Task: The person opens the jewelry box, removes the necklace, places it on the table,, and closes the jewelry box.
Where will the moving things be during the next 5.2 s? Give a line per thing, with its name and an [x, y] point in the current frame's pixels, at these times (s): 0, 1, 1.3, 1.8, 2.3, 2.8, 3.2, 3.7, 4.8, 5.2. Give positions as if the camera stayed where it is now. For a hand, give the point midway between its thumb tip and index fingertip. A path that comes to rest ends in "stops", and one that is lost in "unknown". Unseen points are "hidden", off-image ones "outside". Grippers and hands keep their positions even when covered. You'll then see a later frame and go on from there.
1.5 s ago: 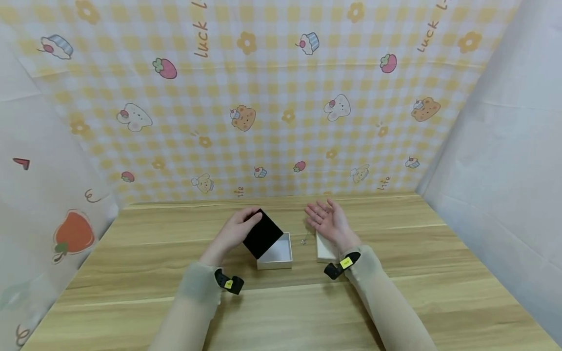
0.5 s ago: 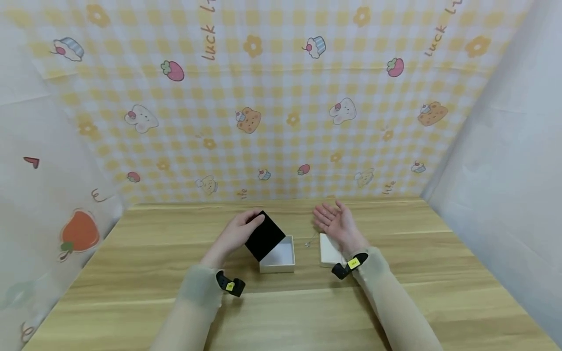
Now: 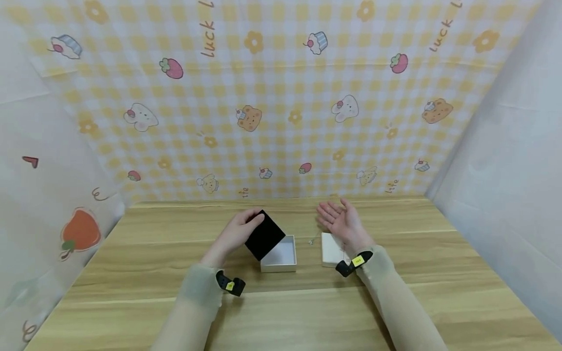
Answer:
thin chain necklace with pendant: [318, 227] [320, 228] [320, 227] [324, 226] [324, 226] [326, 226] [328, 226] [329, 226] stops

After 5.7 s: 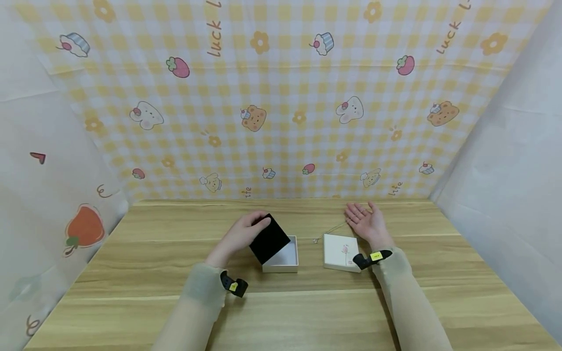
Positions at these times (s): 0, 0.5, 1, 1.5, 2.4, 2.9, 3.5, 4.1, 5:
black foam insert: [270, 239] [270, 239] [270, 240] [270, 240] [270, 240] [271, 237] [274, 231] [276, 227] [280, 229]

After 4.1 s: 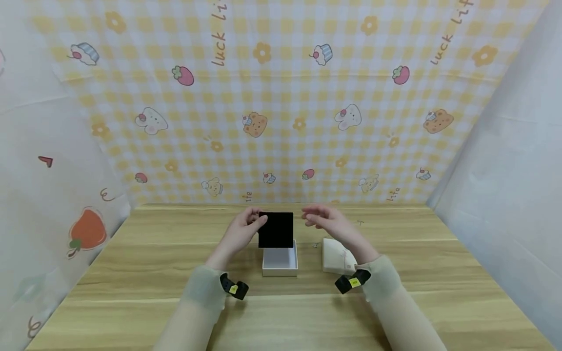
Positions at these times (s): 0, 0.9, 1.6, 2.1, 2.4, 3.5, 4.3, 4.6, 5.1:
right hand: [302, 214] [292, 228] [293, 232] [295, 229] [298, 227] [298, 229] stops

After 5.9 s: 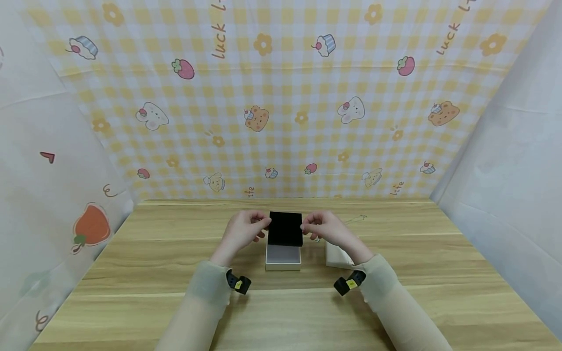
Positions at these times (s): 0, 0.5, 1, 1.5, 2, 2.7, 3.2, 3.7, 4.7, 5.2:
black foam insert: [285, 229] [285, 231] [284, 233] [284, 236] [285, 239] [283, 243] [283, 244] stops
left hand: [267, 223] [266, 224] [266, 227] [266, 230] [266, 234] [264, 237] [264, 239] [264, 242] stops
right hand: [299, 229] [298, 230] [298, 232] [297, 234] [297, 237] [296, 240] [295, 241] [296, 244] stops

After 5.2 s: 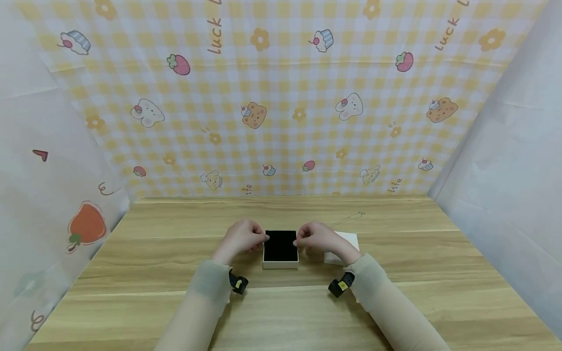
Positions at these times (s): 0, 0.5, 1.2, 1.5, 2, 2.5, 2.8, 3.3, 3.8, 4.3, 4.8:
left hand: [261, 242] [261, 242] [262, 237] [267, 238] [269, 245] [268, 247] stops

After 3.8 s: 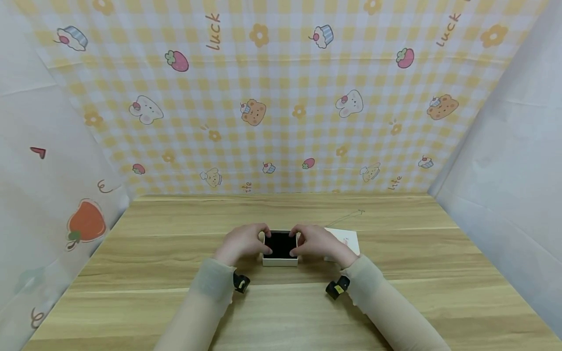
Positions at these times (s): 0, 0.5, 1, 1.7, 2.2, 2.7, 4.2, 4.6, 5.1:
right hand: [286, 246] [286, 247] [286, 248] [287, 249] [286, 242] [289, 237] [332, 244] stops

